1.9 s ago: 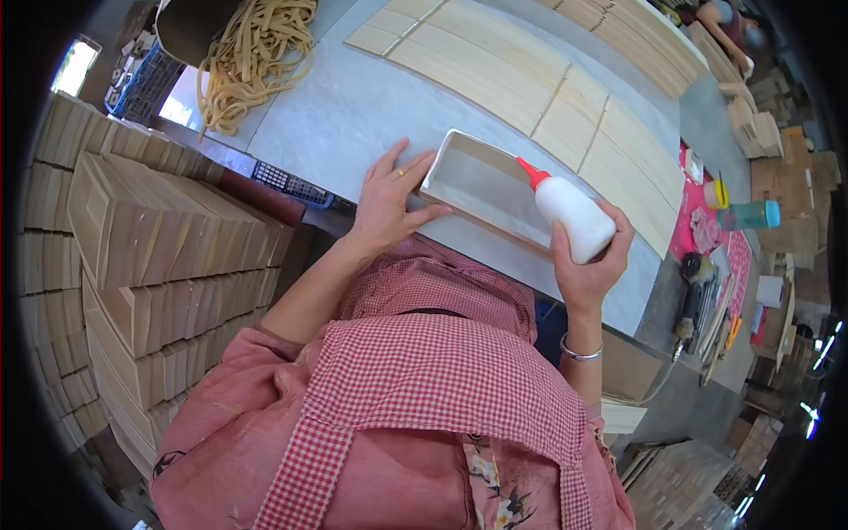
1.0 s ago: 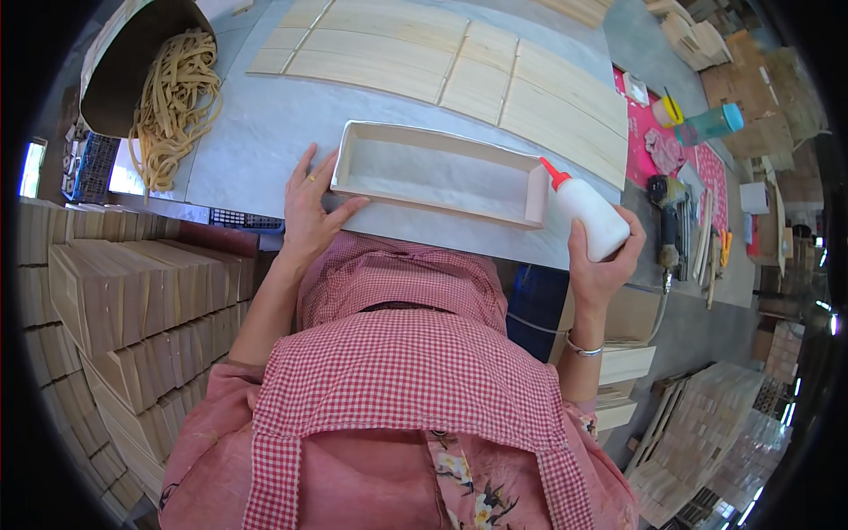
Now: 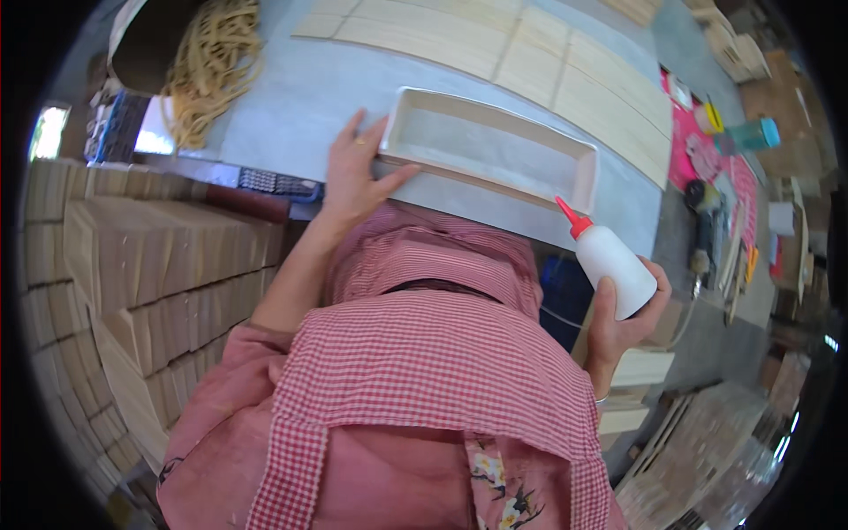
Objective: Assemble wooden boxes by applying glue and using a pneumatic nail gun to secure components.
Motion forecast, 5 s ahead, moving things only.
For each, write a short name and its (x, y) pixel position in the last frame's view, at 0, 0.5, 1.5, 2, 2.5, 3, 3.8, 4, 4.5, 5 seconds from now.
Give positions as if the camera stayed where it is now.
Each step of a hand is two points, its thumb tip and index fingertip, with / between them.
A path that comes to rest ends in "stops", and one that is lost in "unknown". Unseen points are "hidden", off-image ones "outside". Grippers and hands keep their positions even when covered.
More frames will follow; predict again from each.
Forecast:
white glue bottle with red nozzle: (611, 266) (458, 195) (579, 256) (625, 280) (670, 226) (690, 124) (690, 136) stops
rectangular wooden box frame: (490, 148) (493, 145) (488, 148) (486, 152) (483, 155) (463, 155) (459, 147) (466, 148) (491, 153) (480, 185)
flat wooden base panel: hidden hidden hidden hidden hidden hidden (642, 364) (650, 370) (724, 230) (497, 145)
left hand: (408, 169)/(388, 119) (412, 173)/(396, 121) (408, 170)/(392, 121) (404, 170)/(387, 124) (390, 175)/(375, 129) (371, 181)/(360, 134) (366, 156)/(345, 116) (371, 160)/(351, 119) (388, 174)/(380, 129) (389, 168)/(379, 142)
right hand: (590, 278)/(636, 255) (452, 217)/(494, 170) (566, 269)/(614, 246) (611, 290)/(650, 278) (653, 239)/(677, 243) (678, 124)/(695, 124) (626, 352)/(619, 377) (631, 359)/(626, 379) (680, 305)/(723, 288) (584, 204)/(576, 119)

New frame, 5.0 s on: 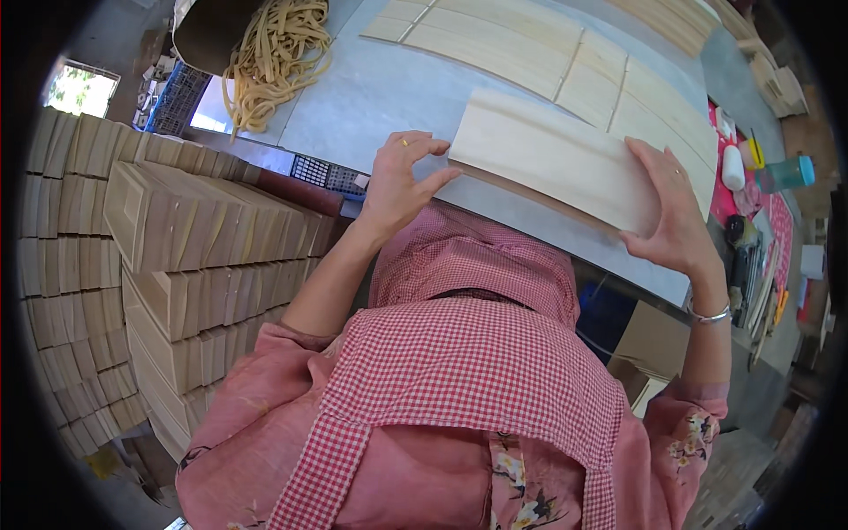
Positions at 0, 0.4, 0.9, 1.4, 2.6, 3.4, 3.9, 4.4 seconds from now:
flat wooden base panel: (556, 162) (549, 161) (542, 161) (558, 165) (566, 163) (576, 158) (573, 155) (580, 162)
left hand: (451, 173)/(443, 146) (448, 166)/(441, 149) (445, 168)/(438, 153) (433, 167)/(428, 151) (422, 161)/(421, 149) (611, 223)/(616, 190) stops
right hand: (632, 227)/(631, 144) (622, 224)/(618, 147) (614, 222)/(606, 150) (643, 221)/(658, 185) (632, 235)/(634, 240) (641, 183)/(642, 186) (632, 179)/(637, 182) (644, 225)/(645, 227)

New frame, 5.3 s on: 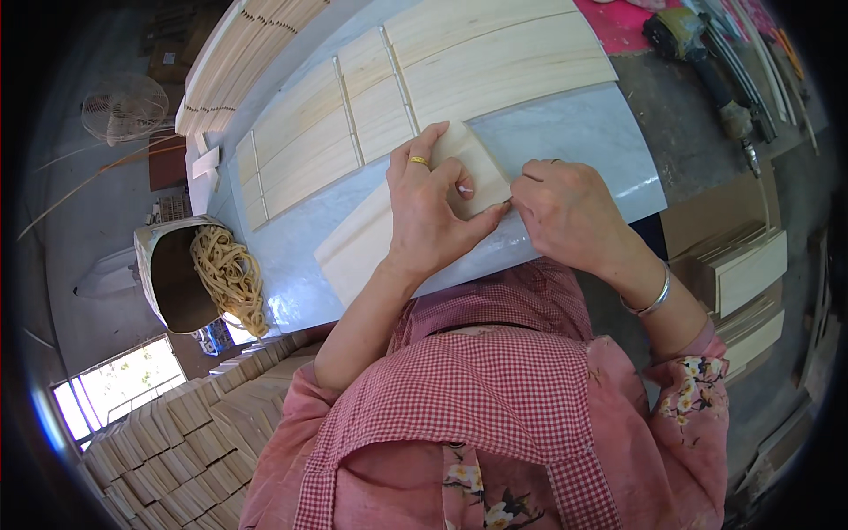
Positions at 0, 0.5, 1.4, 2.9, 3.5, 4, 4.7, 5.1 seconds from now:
flat wooden base panel: (404, 216) (396, 223) (413, 220) (427, 218) (422, 221) (426, 222) (384, 235) (395, 230)
yellow pneumatic nail gun: (698, 64) (698, 64) (698, 37) (560, 162) (517, 118) (497, 104) (522, 180) (512, 253)
left hand: (491, 208)/(460, 199) (492, 206)/(464, 195) (508, 188)/(479, 154) (515, 195)/(483, 146) (506, 186)/(467, 150) (512, 190)/(469, 147) (385, 274)/(344, 224) (401, 257)/(353, 212)
right hand: (529, 197)/(534, 202) (478, 157)/(481, 155) (707, 67)/(713, 50) (574, 208)/(592, 195) (541, 172)/(570, 164) (516, 144)/(550, 141) (543, 221)/(575, 219) (535, 288)/(556, 272)

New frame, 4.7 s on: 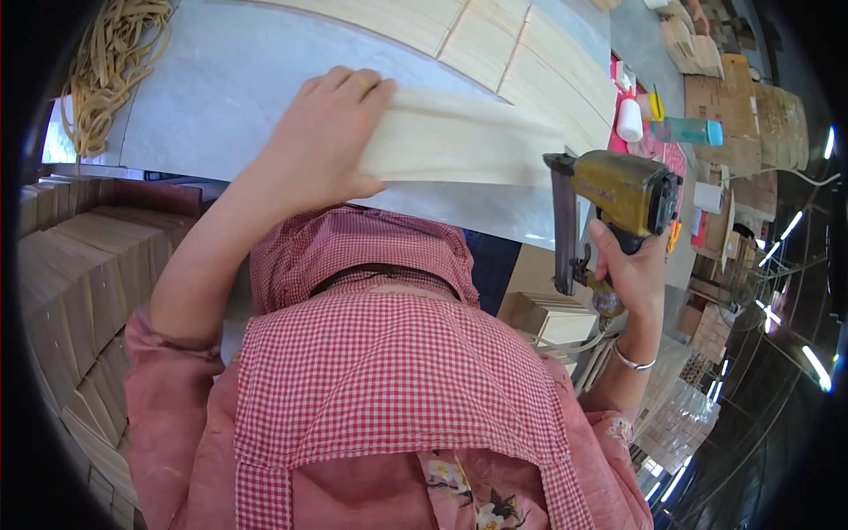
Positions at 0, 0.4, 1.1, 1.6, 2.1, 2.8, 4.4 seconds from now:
rectangular wooden box frame: (464, 148) (469, 154) (442, 150) (432, 145) (428, 141) (399, 130) (447, 141)
flat wooden base panel: (464, 138) (473, 144) (460, 141) (455, 136) (452, 133) (426, 107) (453, 135)
yellow pneumatic nail gun: (613, 203) (582, 231) (580, 236) (494, 229) (497, 235) (493, 167) (597, 149)
left hand: (370, 165)/(392, 85) (400, 160)/(423, 86) (380, 177)/(408, 93) (383, 176)/(410, 95) (384, 180)/(400, 82) (331, 168)/(310, 80) (428, 175)/(436, 125)
right hand: (592, 225)/(598, 234) (562, 259)/(571, 256) (546, 266)/(559, 256) (466, 273)/(490, 236) (457, 277)/(486, 239) (461, 216)/(485, 185) (574, 173)/(585, 173)

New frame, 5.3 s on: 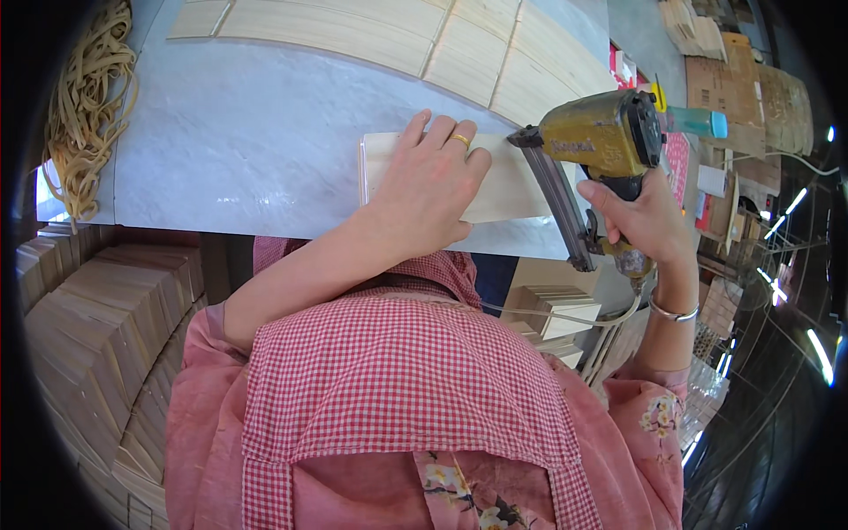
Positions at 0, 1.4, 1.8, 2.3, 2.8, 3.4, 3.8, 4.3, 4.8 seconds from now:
yellow pneumatic nail gun: (596, 152) hidden hidden hidden (625, 200) stops
grooved foldable wooden frame strip: (431, 70) (431, 70) (431, 70) (402, 69) (423, 82) (449, 27) (431, 34) (345, 131) (334, 131)
left hand: (460, 205)/(472, 167) (96, 395)/(93, 367) (134, 511)/(120, 495) (111, 474)/(108, 466) (152, 230)/(102, 188) (198, 66)/(202, 60) (220, 90)/(230, 48) (264, 108)/(263, 76) (274, 133)/(257, 73)
right hand: (584, 190)/(595, 182) (603, 133)/(616, 123) (542, 63)/(547, 55) (543, 111)/(555, 88) (525, 155)/(542, 122) (583, 119)/(590, 117) (506, 123)/(503, 105) (385, 152)/(397, 140) (383, 143)/(395, 129)

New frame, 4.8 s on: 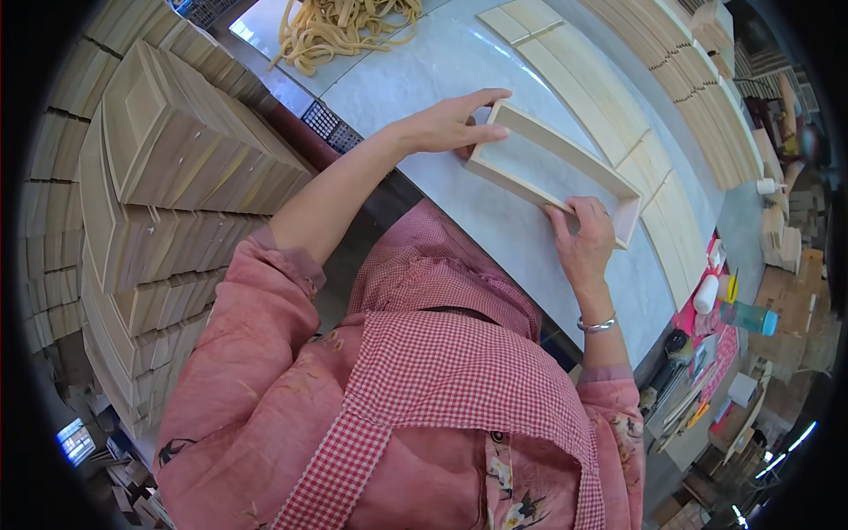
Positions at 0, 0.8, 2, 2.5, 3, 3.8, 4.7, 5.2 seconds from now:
grooved foldable wooden frame strip: (554, 174) (524, 141) (526, 146) (556, 170) (568, 173) (554, 178) (547, 180) (541, 181)
tan rubber band: hidden hidden (481, 112) (509, 142) (562, 142) (464, 138) (460, 166) hidden
left hand: (493, 149)/(504, 104) (484, 185)/(498, 111) (474, 185)/(496, 113) (473, 178)/(491, 112) (456, 180)/(478, 111) (453, 172)/(483, 107) (457, 162)/(454, 156) (459, 156)/(462, 144)
right hand: (552, 210)/(566, 206) (495, 189)/(480, 166) (510, 122)/(520, 126) (479, 218)/(486, 215) (634, 236)/(648, 206) (501, 164)/(526, 120) (496, 156)/(522, 117) (556, 169)/(588, 143)

